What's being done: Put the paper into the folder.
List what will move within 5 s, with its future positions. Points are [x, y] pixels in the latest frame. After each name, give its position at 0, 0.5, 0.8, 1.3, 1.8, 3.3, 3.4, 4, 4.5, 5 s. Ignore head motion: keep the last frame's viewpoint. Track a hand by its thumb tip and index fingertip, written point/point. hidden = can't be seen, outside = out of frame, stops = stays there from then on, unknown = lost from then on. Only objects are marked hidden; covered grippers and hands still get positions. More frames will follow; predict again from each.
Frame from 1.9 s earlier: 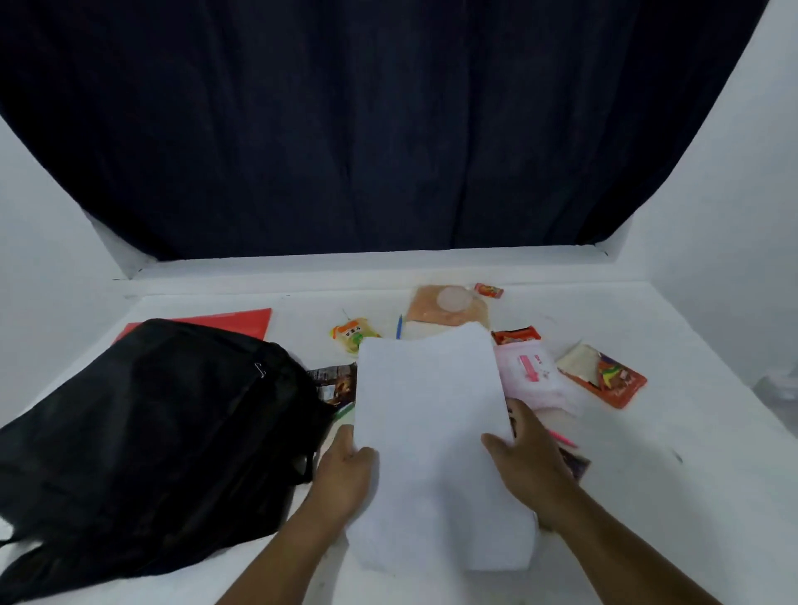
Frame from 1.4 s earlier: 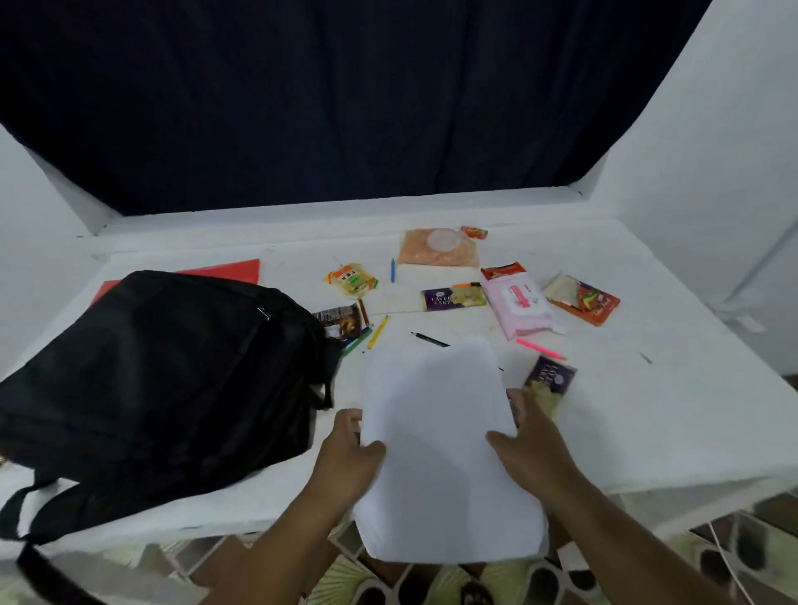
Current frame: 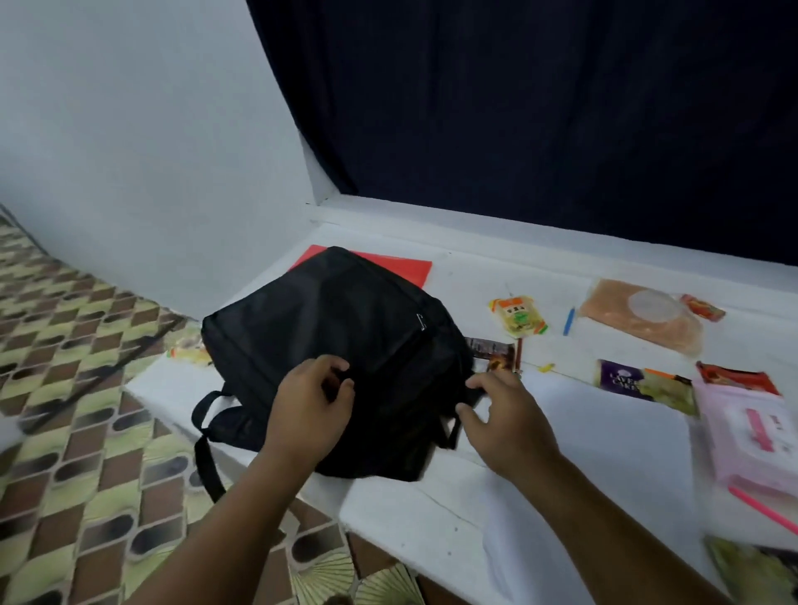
stack of white paper: [605, 480] [605, 480] [605, 480] [605, 480] [605, 480] [605, 480] [605, 480] [605, 480] [605, 480] [574, 511]
single white paper sheet: hidden hidden hidden [270, 379] [266, 360] [206, 336] [193, 321] [205, 234] [558, 338] [620, 496]
black backpack: [343, 355] [327, 356] [321, 351] [320, 314] [328, 297] [352, 303] [350, 308] [361, 340] stops
left hand: [347, 382]/[347, 370] [236, 323]/[217, 313] [237, 317]/[216, 311] [224, 344]/[226, 337] [257, 365]/[253, 343] [173, 299]/[191, 288] [160, 285]/[177, 276] [196, 197]/[198, 170] [469, 312]/[480, 295] [542, 456]/[514, 461]
right hand: [460, 406]/[465, 388] [248, 372]/[282, 326] [240, 384]/[265, 338] [293, 310]/[289, 303] [308, 263]/[301, 260] [331, 261]/[321, 254] [320, 281]/[307, 273] [301, 278]/[295, 300] [629, 348]/[621, 328] [683, 501]/[698, 478]

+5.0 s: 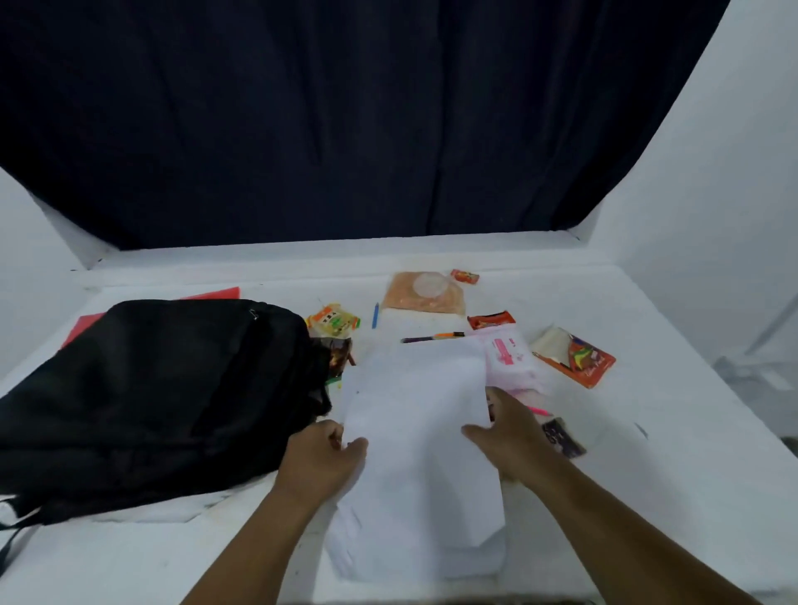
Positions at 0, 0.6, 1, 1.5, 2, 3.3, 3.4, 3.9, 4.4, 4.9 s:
stack of white paper: [418, 474] [413, 469] [421, 446] [414, 405] [400, 351] [414, 442] [413, 444] [386, 470] stops
red plastic envelope folder: [206, 296] [206, 296] [206, 296] [206, 296] [206, 296] [206, 296] [206, 296] [206, 296] [103, 315] [132, 327]
left hand: [359, 439]/[333, 455] [367, 449]/[340, 424] [355, 427]/[361, 404] [352, 405]/[359, 368] [332, 362]/[326, 313] [358, 442]/[353, 417] [352, 431]/[339, 402] [190, 351]/[188, 338] [40, 331]/[41, 329] [75, 316]/[77, 323]
right hand: [461, 425]/[468, 403] [443, 434]/[468, 414] [461, 399]/[454, 386] [444, 393]/[466, 360] [452, 342]/[446, 323] [462, 417]/[466, 386] [456, 407]/[464, 371] [272, 335]/[272, 310] [181, 286]/[193, 275] [204, 304]/[225, 305]

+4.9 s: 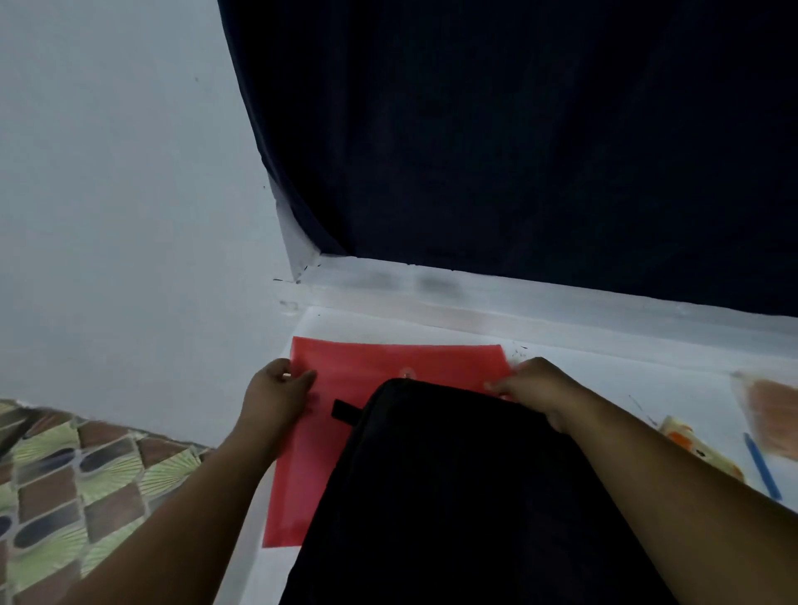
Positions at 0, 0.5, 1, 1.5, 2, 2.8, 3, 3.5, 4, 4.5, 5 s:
red plastic envelope folder: [362, 387] [432, 306] [741, 330] outside outside outside outside outside outside outside outside
left hand: [311, 374]/[310, 383] [318, 271]/[316, 261] [628, 244]/[682, 218] outside outside outside outside outside outside outside outside
right hand: [485, 388]/[501, 386] [558, 303]/[564, 285] outside outside unknown

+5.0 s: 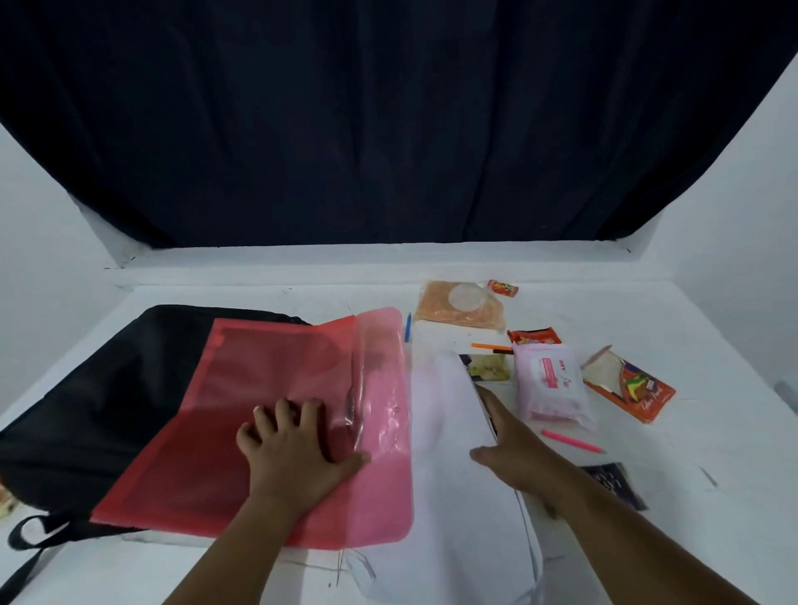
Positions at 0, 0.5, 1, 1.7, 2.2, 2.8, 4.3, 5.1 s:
stack of white paper: [451, 480] [449, 489] [526, 327] [586, 370] [606, 407] [549, 474] [444, 476] [438, 473]
red plastic envelope folder: [281, 430] [282, 430] [314, 440] [368, 442] [386, 454] [369, 441] [410, 468] [409, 469]
left hand: [369, 454]/[316, 407] [371, 460]/[320, 409] [391, 479]/[360, 416] [435, 469]/[459, 451] [503, 526]/[456, 444] [439, 472]/[452, 417] [341, 415]/[331, 401] [328, 424]/[330, 376]
right hand: [469, 453]/[464, 391] [482, 438]/[475, 402] [620, 331]/[625, 279] [656, 349]/[638, 294] [648, 377]/[634, 320] [580, 432]/[563, 392] [488, 455]/[483, 427] [482, 440]/[486, 408]

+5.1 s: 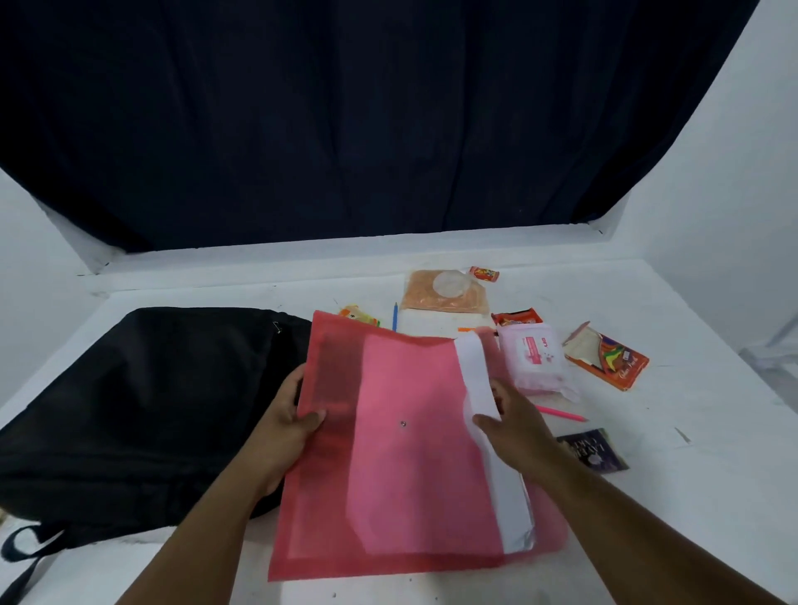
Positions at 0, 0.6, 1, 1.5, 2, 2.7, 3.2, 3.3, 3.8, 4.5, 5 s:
stack of white paper: [434, 445] [408, 443] [414, 441] [408, 441] [427, 483] [452, 523] [466, 527] [472, 525] [488, 518] [483, 530] [481, 530]
red plastic envelope folder: [405, 449] [409, 451] [413, 450] [414, 451] [433, 489] [457, 523] [471, 523] [477, 517] [482, 517] stops
left hand: [323, 412]/[322, 366] [337, 413]/[316, 358] [339, 413]/[318, 356] [336, 414]/[310, 364] [358, 448]/[333, 387] [393, 501]/[369, 485] [412, 516]/[393, 497] [420, 515]/[394, 499] [449, 502]/[427, 432] [420, 434]/[410, 415] [447, 475]/[446, 427]
right hand: [473, 417]/[475, 386] [468, 407]/[453, 405] [481, 401]/[466, 394] [487, 436]/[469, 428] [497, 460]/[492, 460] [511, 479]/[516, 448] [507, 480]/[509, 428] [513, 473]/[509, 420] [548, 442]/[529, 424] [533, 478]/[530, 488] [520, 473]/[515, 469]

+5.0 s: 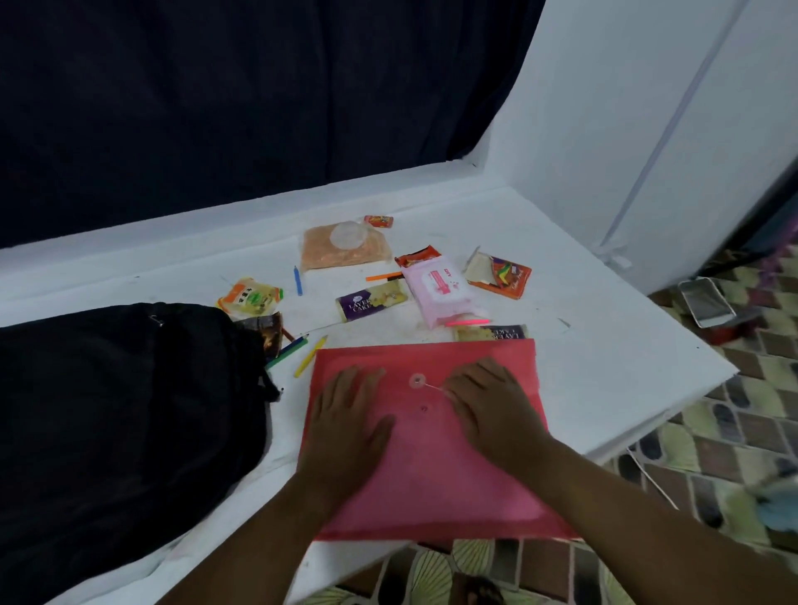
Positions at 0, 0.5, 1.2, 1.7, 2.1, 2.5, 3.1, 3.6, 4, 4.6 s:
left hand: [388, 416]/[377, 374] [392, 415]/[387, 374] [392, 415]/[389, 375] [391, 415]/[395, 380] [391, 415]/[395, 379] [390, 417]/[394, 382] [389, 421]/[380, 379] stops
right hand: [453, 391]/[447, 390] [459, 397]/[459, 402] [456, 406]/[452, 412] [452, 414]/[445, 422] [458, 411]/[455, 417] [441, 436]/[442, 447] [413, 417]/[414, 426] [408, 390]/[414, 387] [417, 381]/[426, 373] [397, 374]/[405, 375]

